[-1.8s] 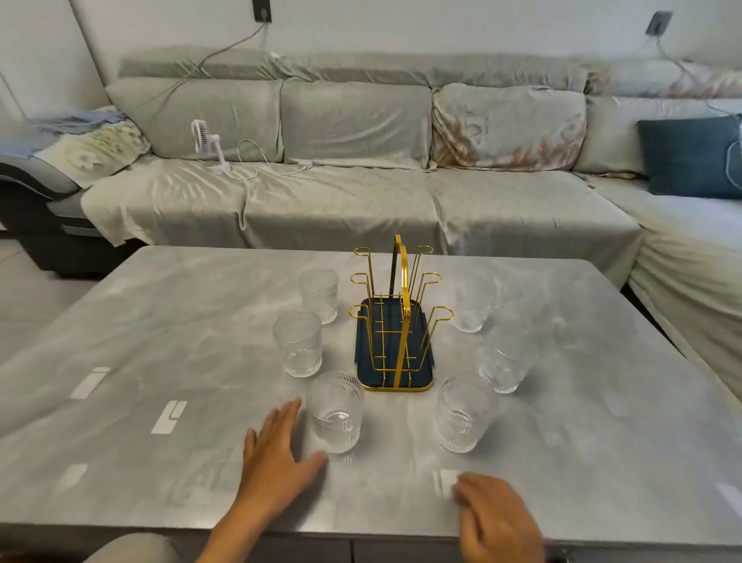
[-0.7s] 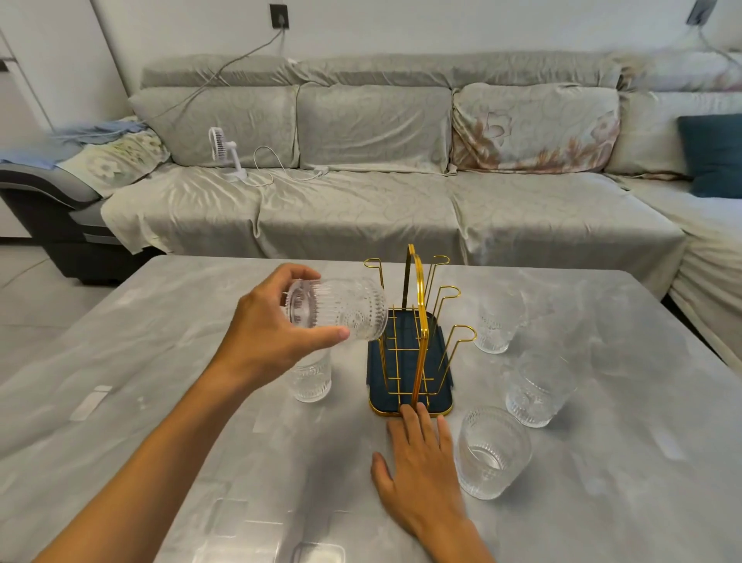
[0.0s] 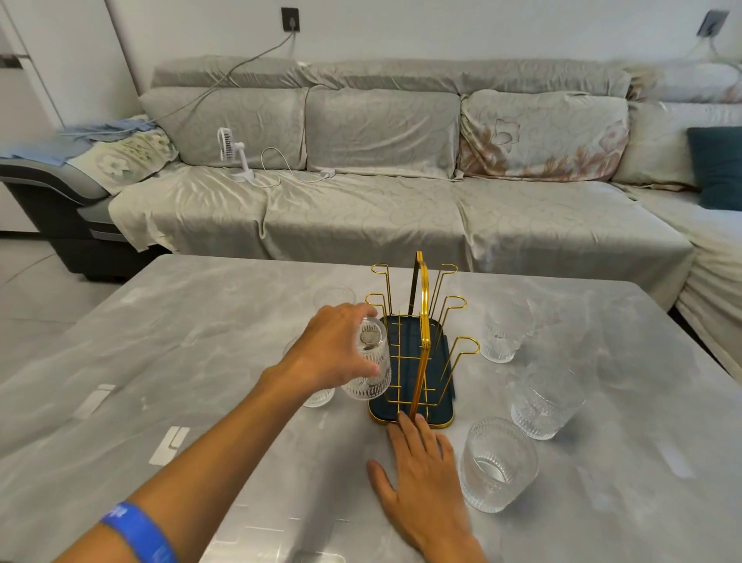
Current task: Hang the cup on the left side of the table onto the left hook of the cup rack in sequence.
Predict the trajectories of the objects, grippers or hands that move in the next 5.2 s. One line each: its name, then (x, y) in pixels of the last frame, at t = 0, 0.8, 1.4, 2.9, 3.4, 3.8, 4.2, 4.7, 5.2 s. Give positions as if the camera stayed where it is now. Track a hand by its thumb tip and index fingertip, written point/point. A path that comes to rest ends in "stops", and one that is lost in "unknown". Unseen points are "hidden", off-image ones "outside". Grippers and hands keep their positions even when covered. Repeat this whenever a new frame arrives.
clear ribbed glass cup: (317, 392) (309, 364) (321, 262) (368, 310) stops
clear ribbed glass cup: (334, 301) (334, 301) (334, 301) (334, 301) (314, 296) (325, 231) (370, 249) (381, 280) (375, 280)
left hand: (385, 368)/(374, 305) (339, 392)/(301, 360) (338, 282)/(306, 241) (317, 319)/(302, 300) (332, 316)/(306, 303) (336, 235)/(310, 207) (387, 252)/(359, 217) (394, 283)/(369, 250) (318, 325)/(310, 312)
right hand: (371, 457)/(386, 419) (372, 461)/(388, 434) (373, 455)/(387, 418) (375, 466)/(392, 446) (377, 441)/(392, 448) (380, 444)/(392, 458) (378, 437)/(389, 461) (385, 434)/(391, 452) (379, 461)/(391, 437)

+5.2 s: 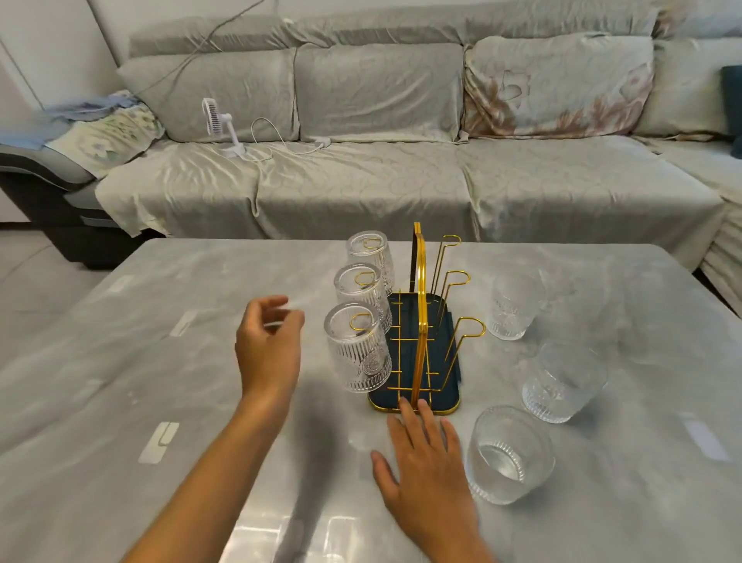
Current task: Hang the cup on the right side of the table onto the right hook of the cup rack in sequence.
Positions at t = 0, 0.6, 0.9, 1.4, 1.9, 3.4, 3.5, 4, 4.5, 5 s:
clear ribbed glass cup: (508, 454) (508, 454) (507, 454) (547, 323) (470, 353) stops
clear ribbed glass cup: (562, 381) (562, 381) (562, 381) (562, 381) (562, 381) (536, 250) (521, 252) (459, 296) stops
left hand: (303, 312)/(294, 298) (419, 454)/(401, 403) (418, 458)/(400, 404) (420, 457)/(399, 400) (426, 464)/(398, 404) (405, 477)/(384, 414) stops
right hand: (378, 455)/(391, 427) (488, 517)/(533, 474) (474, 497)/(514, 445) (548, 338)/(608, 293) (452, 344)/(463, 307) (533, 247)/(574, 209) (503, 249)/(544, 210) (445, 295)/(456, 261) (525, 256)/(529, 251) (490, 320)/(524, 305)

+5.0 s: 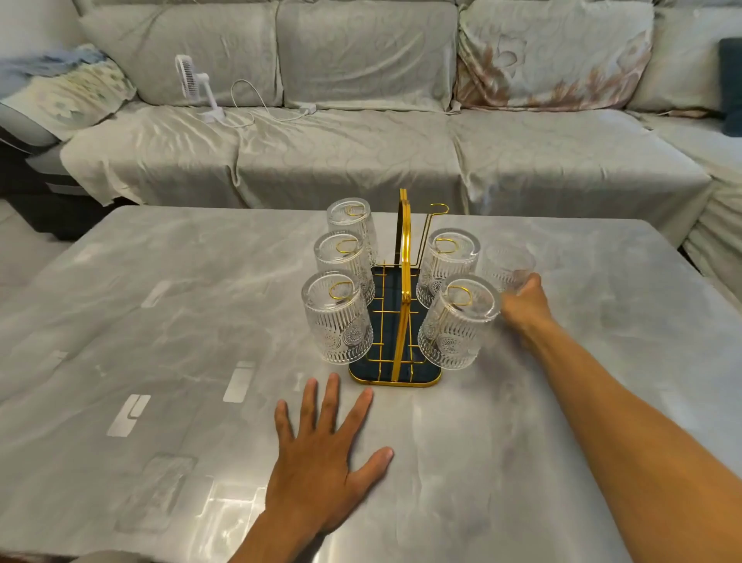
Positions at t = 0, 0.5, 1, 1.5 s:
clear ribbed glass cup: (507, 270) (536, 188) (447, 186) (437, 211)
right hand: (476, 292)/(511, 277) (520, 196)/(564, 167) (433, 188)/(465, 155) (422, 224)/(441, 195)

